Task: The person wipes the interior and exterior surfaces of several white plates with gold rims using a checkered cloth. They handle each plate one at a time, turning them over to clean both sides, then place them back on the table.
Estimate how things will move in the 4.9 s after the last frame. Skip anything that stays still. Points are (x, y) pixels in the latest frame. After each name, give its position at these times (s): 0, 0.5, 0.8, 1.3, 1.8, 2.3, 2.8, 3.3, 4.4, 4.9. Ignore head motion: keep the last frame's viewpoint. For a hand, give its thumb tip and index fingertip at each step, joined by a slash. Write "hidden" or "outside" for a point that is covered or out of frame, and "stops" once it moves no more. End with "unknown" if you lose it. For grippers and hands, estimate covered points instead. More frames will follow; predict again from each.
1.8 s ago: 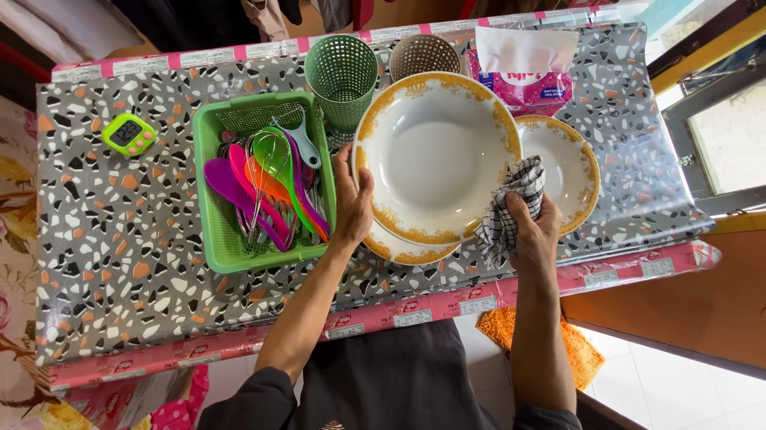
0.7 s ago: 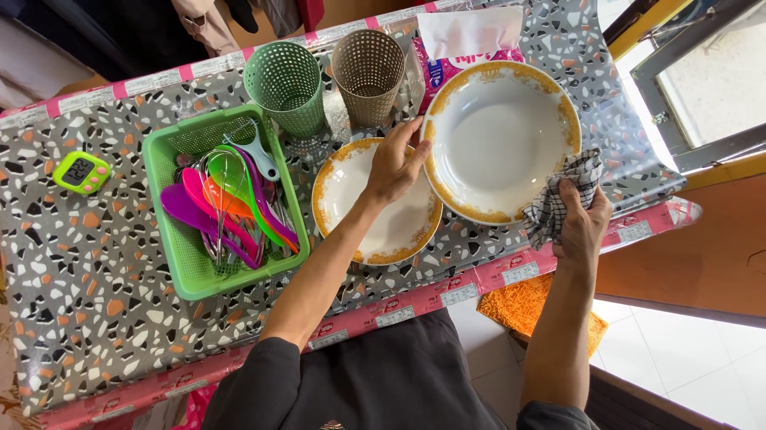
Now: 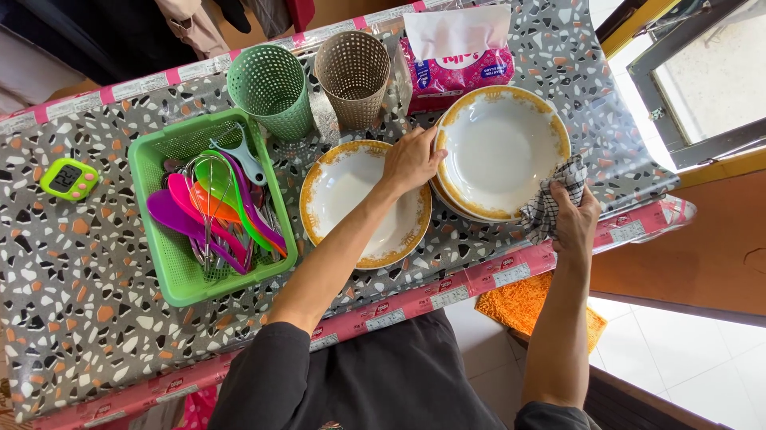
checkered cloth: (554, 196) (546, 197) (543, 197) (554, 200) (474, 189) (385, 197) (359, 219) (358, 237) (346, 211) (351, 213)
left hand: (444, 152)/(435, 130) (438, 155)/(429, 137) (435, 156)/(424, 142) (437, 158)/(423, 135) (453, 212)/(436, 178) (372, 210)/(365, 200) (350, 231)/(324, 190) (348, 239)/(338, 237) (336, 230)/(319, 215) (345, 280)/(326, 263)
right hand: (556, 177)/(558, 182) (547, 180)/(548, 182) (537, 180)/(540, 188) (553, 181)/(557, 191) (504, 168)/(471, 167) (395, 196)/(397, 195) (365, 199)/(362, 206) (349, 231)/(345, 215) (366, 192)/(363, 161) (371, 167)/(377, 153)

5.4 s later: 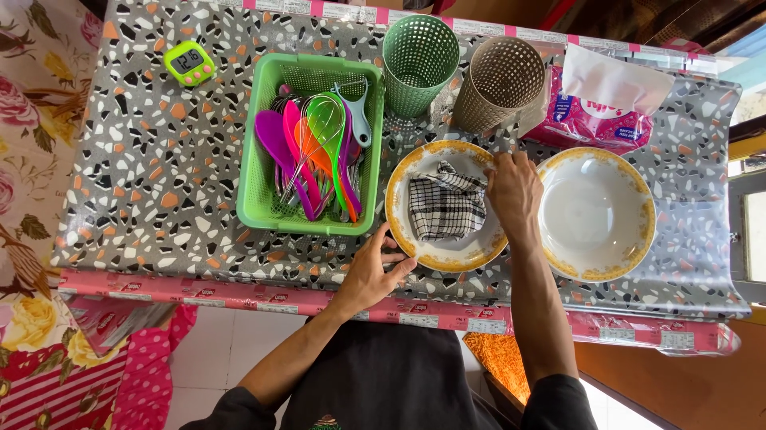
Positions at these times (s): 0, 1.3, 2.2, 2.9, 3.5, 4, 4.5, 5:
white plate with gold rim: (450, 205) (439, 189) (434, 176) (409, 160) (435, 170) (407, 162) (435, 173) (417, 164)
checkered cloth: (446, 203) (437, 185) (387, 190) (432, 144) (368, 154) (436, 132) (381, 189) (431, 121)
left hand: (416, 259)/(387, 223) (377, 209)/(380, 191) (352, 178)/(381, 172) (325, 170)/(340, 151) (341, 171)/(379, 155) (321, 170)/(346, 145) (356, 171)/(382, 165) (334, 170)/(355, 151)
right hand: (488, 167)/(496, 162) (498, 154)/(509, 141) (396, 227)/(374, 188) (430, 180)/(423, 141) (376, 185)/(351, 147) (431, 168)/(424, 126) (389, 223)/(367, 179) (427, 155)/(419, 114)

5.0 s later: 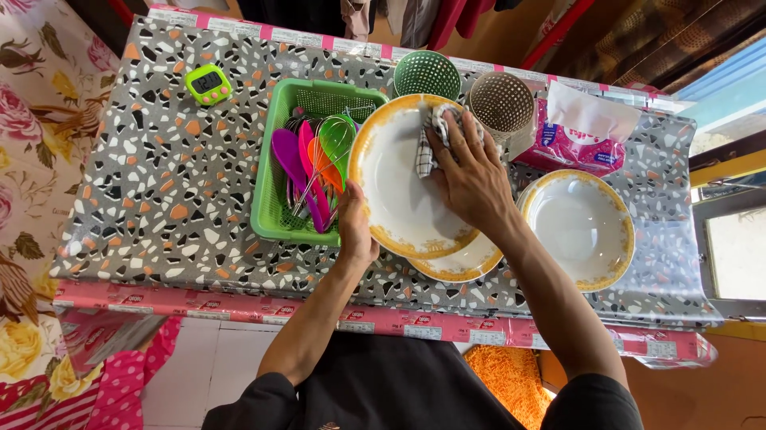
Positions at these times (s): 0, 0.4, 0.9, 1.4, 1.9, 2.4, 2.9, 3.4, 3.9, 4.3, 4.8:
white plate with gold rim: (423, 177) (420, 169) (446, 184) (417, 168) (441, 177) (429, 178) (427, 169) (427, 165) (423, 172) (448, 188) (418, 171)
checkered cloth: (438, 137) (423, 197) (402, 140) (441, 164) (388, 189) (440, 133) (434, 201) (409, 222) (433, 201) (391, 160) (440, 156)
left hand: (347, 180)/(364, 165) (345, 177)/(357, 159) (368, 181)/(392, 167) (344, 163)/(353, 146) (362, 178)/(389, 176) (351, 178)/(373, 167) (350, 173)/(375, 158) (354, 172)/(367, 152) (352, 169)/(362, 151) (364, 179)/(394, 165) (339, 178)/(359, 160)
right hand: (433, 168)/(427, 131) (417, 224)/(410, 189) (407, 168)/(391, 128) (434, 195)/(429, 160) (394, 220)/(374, 178) (438, 164)/(433, 123) (429, 225)/(423, 191) (421, 248)/(402, 220) (438, 219)/(422, 190) (394, 189)/(378, 148) (434, 189)/(431, 155)

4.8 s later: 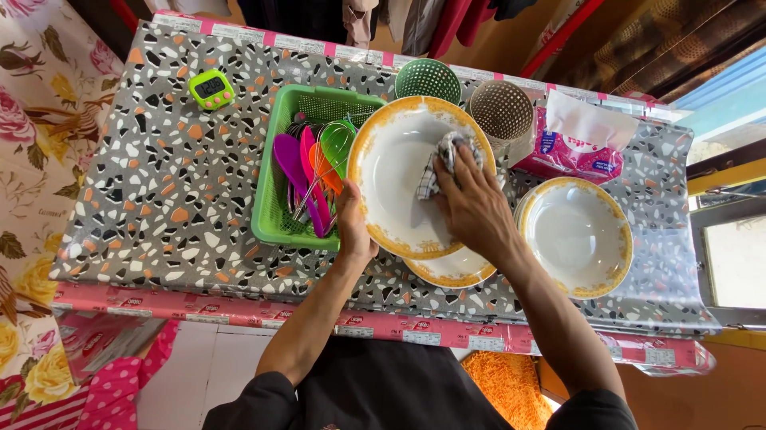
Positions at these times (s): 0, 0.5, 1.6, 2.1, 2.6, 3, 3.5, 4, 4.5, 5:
white plate with gold rim: (421, 177) (446, 186) (436, 170) (427, 173) (432, 169) (434, 173) (436, 179) (450, 190) (420, 171) (440, 175)
checkered cloth: (444, 162) (397, 170) (417, 197) (445, 143) (427, 200) (393, 206) (467, 162) (422, 140) (472, 159) (394, 198)
left hand: (343, 182)/(363, 165) (367, 179)/(398, 175) (365, 168)/(381, 151) (354, 172)/(371, 159) (366, 173)/(385, 162) (359, 179)/(382, 174) (367, 182)/(384, 171) (374, 180)/(399, 180) (352, 175)/(363, 155) (368, 177)/(389, 169)
right hand: (437, 196)/(434, 162) (400, 200)/(382, 162) (411, 222)/(405, 187) (439, 171)/(434, 138) (421, 220)/(422, 188) (396, 235)/(381, 199) (462, 189)/(457, 160) (423, 168)/(404, 137) (467, 185)/(464, 158) (398, 232)/(383, 189)

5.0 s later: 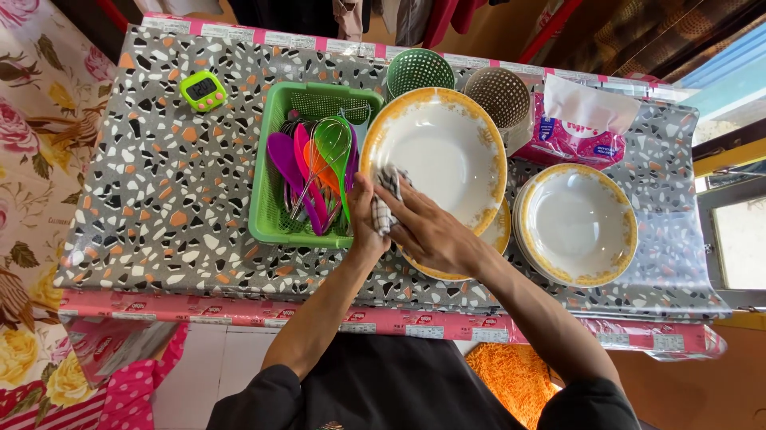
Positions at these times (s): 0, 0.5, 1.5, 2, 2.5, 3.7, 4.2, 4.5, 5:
white plate with gold rim: (433, 171) (432, 177) (423, 169) (445, 184) (419, 165) (486, 178) (468, 172) (478, 166) (458, 170)
checkered cloth: (387, 197) (429, 114) (449, 177) (394, 148) (446, 174) (573, 132) (568, 178) (578, 189) (556, 184)
left hand: (361, 177)/(382, 167) (352, 187)/(373, 177) (347, 181)/(372, 164) (361, 177)/(391, 176) (351, 177)/(365, 158) (476, 258)/(486, 225) (449, 247)/(470, 237) (396, 254)/(368, 164) (354, 164)/(384, 165)
right hand: (391, 231)/(375, 188) (419, 146)/(420, 103) (449, 199)/(436, 179) (398, 172)/(380, 141) (438, 197)/(434, 169) (572, 141)/(541, 120) (554, 197)/(539, 178) (563, 206)/(553, 185) (535, 198)/(525, 180)

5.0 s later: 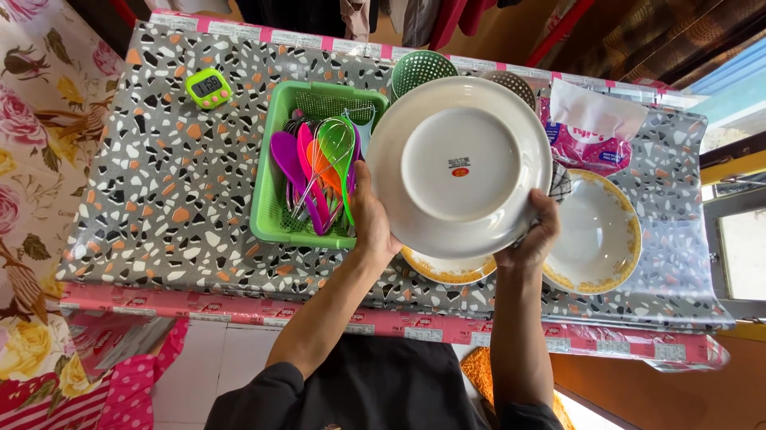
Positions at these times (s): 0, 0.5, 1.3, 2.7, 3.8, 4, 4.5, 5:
white plate with gold rim: (460, 167) (436, 157) (438, 172) (417, 158) (426, 160) (439, 173) (446, 181) (432, 174)
checkered cloth: (559, 184) (488, 212) (468, 109) (495, 168) (450, 142) (430, 127) (390, 137) (476, 115)
left hand: (355, 159)/(385, 161) (342, 159)/(374, 155) (349, 165)/(383, 175) (325, 150)/(357, 157) (340, 157)/(375, 163) (352, 157)/(383, 172) (360, 167)/(390, 187) (336, 160)/(370, 168)
right hand: (538, 197)/(528, 179) (475, 225)/(473, 200) (453, 129)/(457, 95) (483, 192)/(481, 157) (448, 168)/(441, 131) (415, 156)/(416, 117) (379, 170)/(392, 152) (484, 109)/(474, 143)

